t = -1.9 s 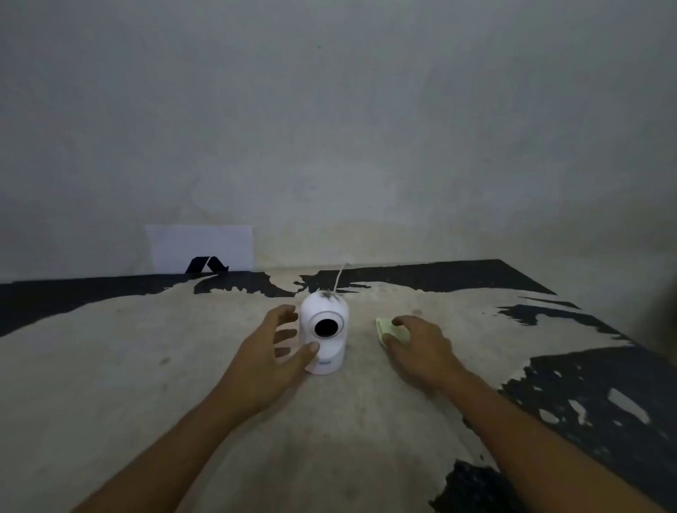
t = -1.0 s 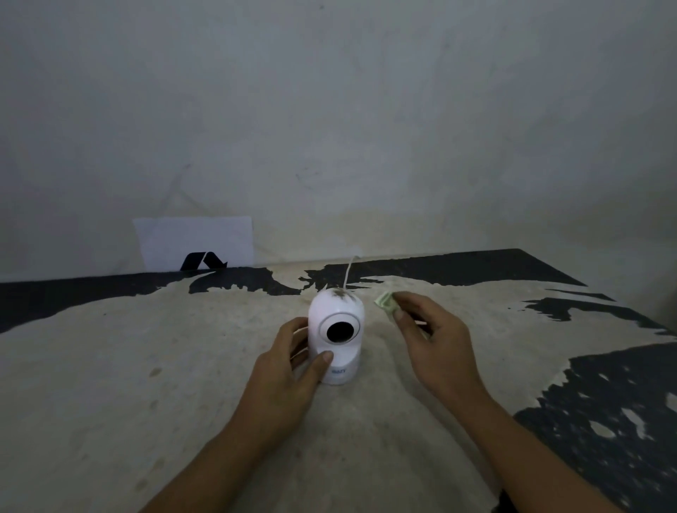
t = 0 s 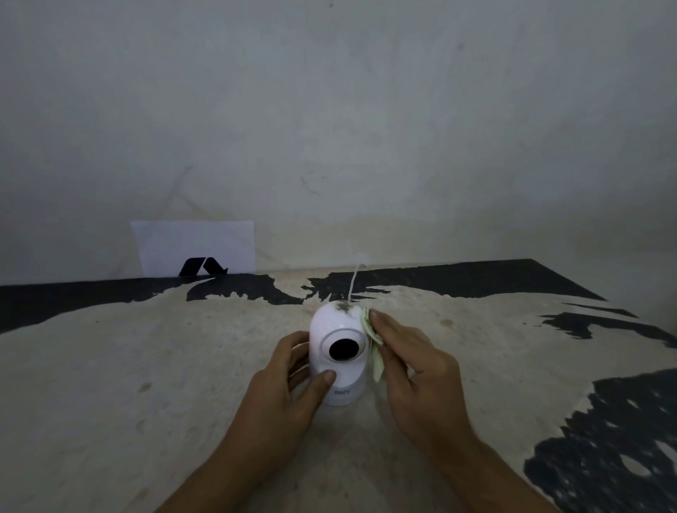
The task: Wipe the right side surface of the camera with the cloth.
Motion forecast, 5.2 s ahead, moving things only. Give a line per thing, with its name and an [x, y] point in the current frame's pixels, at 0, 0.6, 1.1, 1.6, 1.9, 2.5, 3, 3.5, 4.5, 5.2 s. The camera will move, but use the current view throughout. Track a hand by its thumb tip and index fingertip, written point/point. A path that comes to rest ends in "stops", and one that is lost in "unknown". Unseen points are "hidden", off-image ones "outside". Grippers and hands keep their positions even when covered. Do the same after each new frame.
light green cloth: [373, 341] [360, 331] [376, 334] [377, 350] [381, 360] [383, 414] [379, 357] [377, 352] [380, 332] [375, 329]
right hand: [383, 345]/[378, 310] [365, 352]/[369, 313] [384, 346]/[383, 309] [382, 348]/[373, 317] [385, 340]/[381, 317] [377, 372]/[367, 371] [385, 340]/[375, 321] [372, 343]/[371, 308] [370, 336]/[364, 305] [381, 339]/[369, 313]

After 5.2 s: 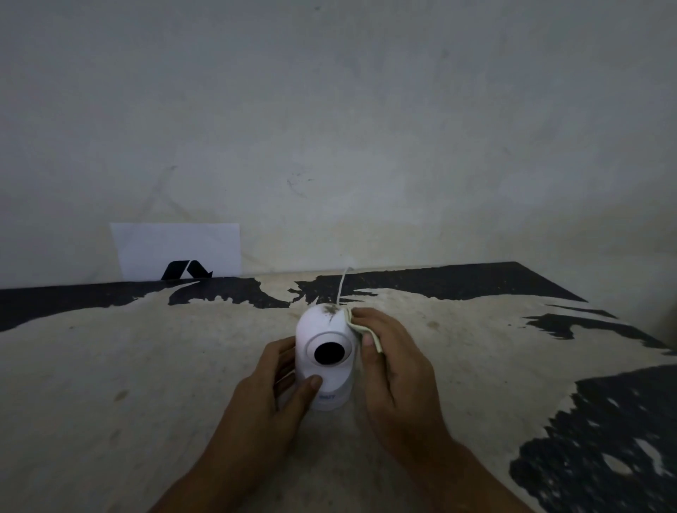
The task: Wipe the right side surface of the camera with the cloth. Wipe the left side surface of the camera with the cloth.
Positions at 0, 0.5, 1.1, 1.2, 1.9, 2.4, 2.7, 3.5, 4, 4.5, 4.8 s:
light green cloth: [361, 331] [357, 344] [360, 325] [355, 319] [359, 334] [359, 329] [358, 343] [353, 352] [345, 363] [345, 345] [332, 330]
right hand: [366, 341]/[355, 315] [367, 335]/[357, 314] [367, 322]/[344, 305] [367, 324]/[344, 303] [364, 316]/[337, 307] [364, 318]/[339, 304] [367, 328]/[350, 303] [365, 338]/[360, 323] [362, 338]/[356, 315] [344, 349]/[351, 322] [324, 368]/[318, 343]

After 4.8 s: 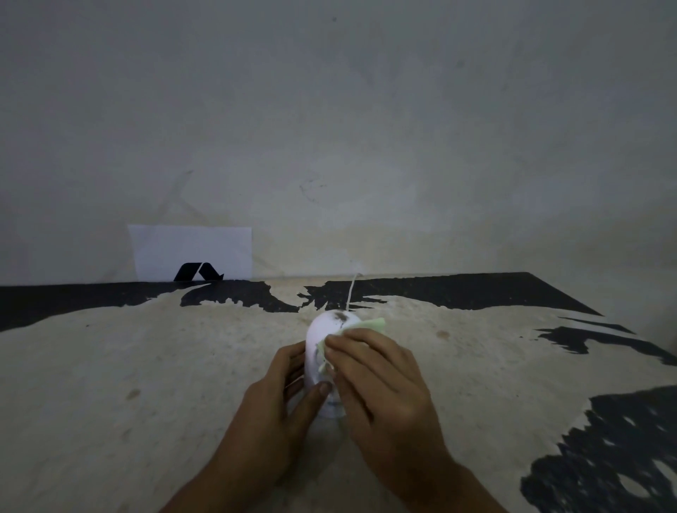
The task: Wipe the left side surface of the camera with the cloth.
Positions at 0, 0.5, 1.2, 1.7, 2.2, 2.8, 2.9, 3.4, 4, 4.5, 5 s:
light green cloth: [343, 336] [351, 345] [352, 343] [363, 356] [369, 348] [366, 354] [367, 374] [364, 346] [393, 389] [386, 393] [354, 335]
right hand: [334, 374]/[328, 349] [358, 362]/[357, 328] [362, 358]/[354, 325] [376, 348]/[363, 322] [377, 340]/[361, 319] [372, 342]/[360, 311] [369, 345]/[360, 316] [368, 355]/[362, 328] [369, 372]/[360, 357] [362, 385]/[355, 373] [367, 349]/[359, 323]

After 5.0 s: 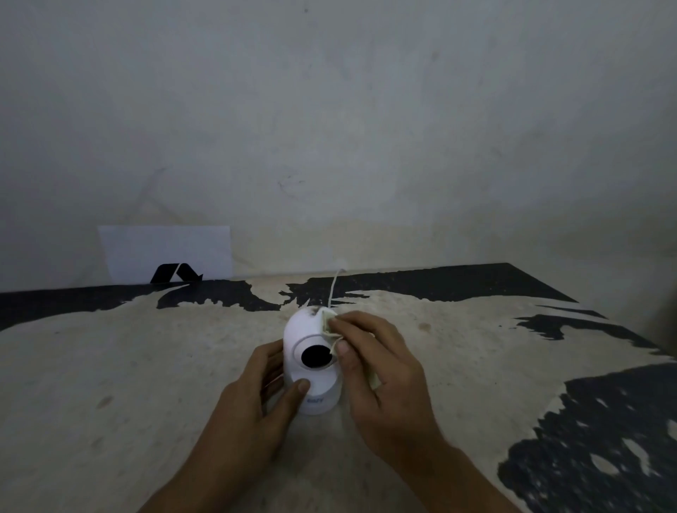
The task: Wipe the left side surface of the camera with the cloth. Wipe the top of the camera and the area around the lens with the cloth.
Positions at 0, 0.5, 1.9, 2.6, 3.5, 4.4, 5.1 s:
light green cloth: [331, 330] [334, 330] [333, 422] [349, 354] [304, 389] [270, 341] [299, 317]
left hand: [314, 385]/[298, 338] [314, 386]/[300, 341] [312, 383]/[301, 340] [313, 382]/[296, 335] [297, 368]/[288, 341] [283, 335]/[287, 307] [310, 355]/[306, 307]
right hand: [344, 344]/[336, 318] [346, 340]/[338, 304] [316, 382]/[341, 388] [347, 349]/[349, 315] [326, 367]/[327, 347] [336, 348]/[337, 321] [335, 352]/[335, 320]

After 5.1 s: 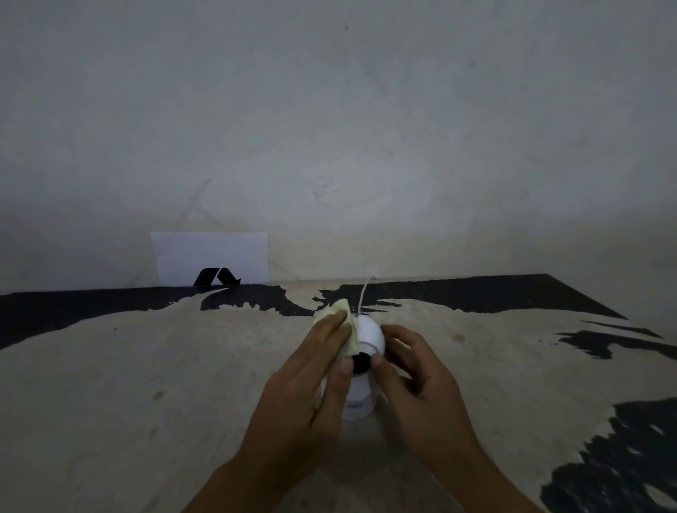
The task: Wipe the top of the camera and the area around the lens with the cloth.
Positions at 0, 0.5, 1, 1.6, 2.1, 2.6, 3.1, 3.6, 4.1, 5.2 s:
light green cloth: [341, 326] [330, 324] [339, 328] [338, 319] [345, 317] [342, 323] [341, 316] [363, 313] [364, 320] [388, 336]
left hand: [351, 364]/[346, 316] [335, 367]/[328, 315] [359, 380]/[363, 326] [365, 379]/[368, 318] [335, 349]/[343, 309] [370, 381]/[387, 327] [343, 354]/[351, 305] [347, 296]/[370, 322] [341, 326]/[373, 309] [340, 369]/[333, 335]
right hand: [375, 362]/[374, 329] [372, 359]/[376, 328] [373, 361]/[374, 326] [375, 360]/[374, 327] [373, 360]/[374, 327] [374, 360]/[373, 325] [372, 362]/[374, 331] [368, 376]/[375, 334] [381, 377]/[382, 326] [388, 356]/[378, 312]

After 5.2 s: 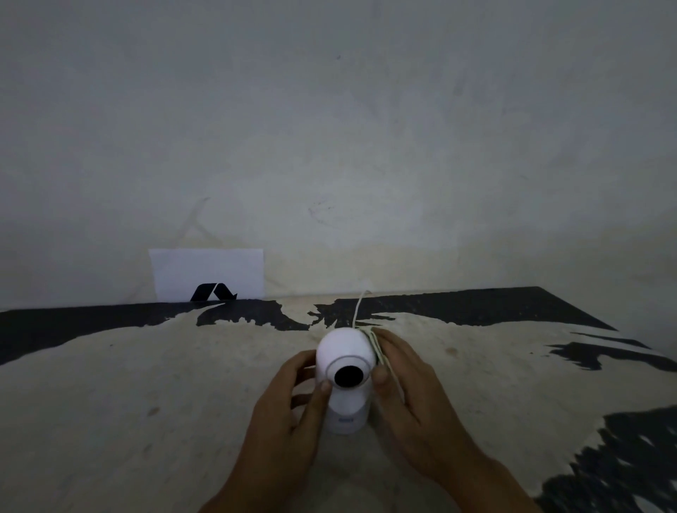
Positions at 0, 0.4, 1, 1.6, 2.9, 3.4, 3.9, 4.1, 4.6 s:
light green cloth: [379, 349] [339, 336] [335, 337] hidden [345, 345] [369, 344] [345, 330] [331, 335] [365, 337]
left hand: [332, 382]/[326, 349] [330, 382]/[326, 349] [332, 390]/[321, 347] [337, 398]/[324, 359] [338, 397]/[326, 357] [339, 400]/[323, 356] [345, 409]/[327, 355] [339, 411]/[323, 355] [346, 414]/[307, 347]
right hand: [377, 368]/[370, 326] [352, 359]/[333, 325] [317, 383]/[304, 347] [366, 371]/[357, 337] [344, 398]/[328, 356] [377, 381]/[365, 354] [339, 386]/[331, 336] [300, 403]/[302, 363] [372, 347]/[352, 329]

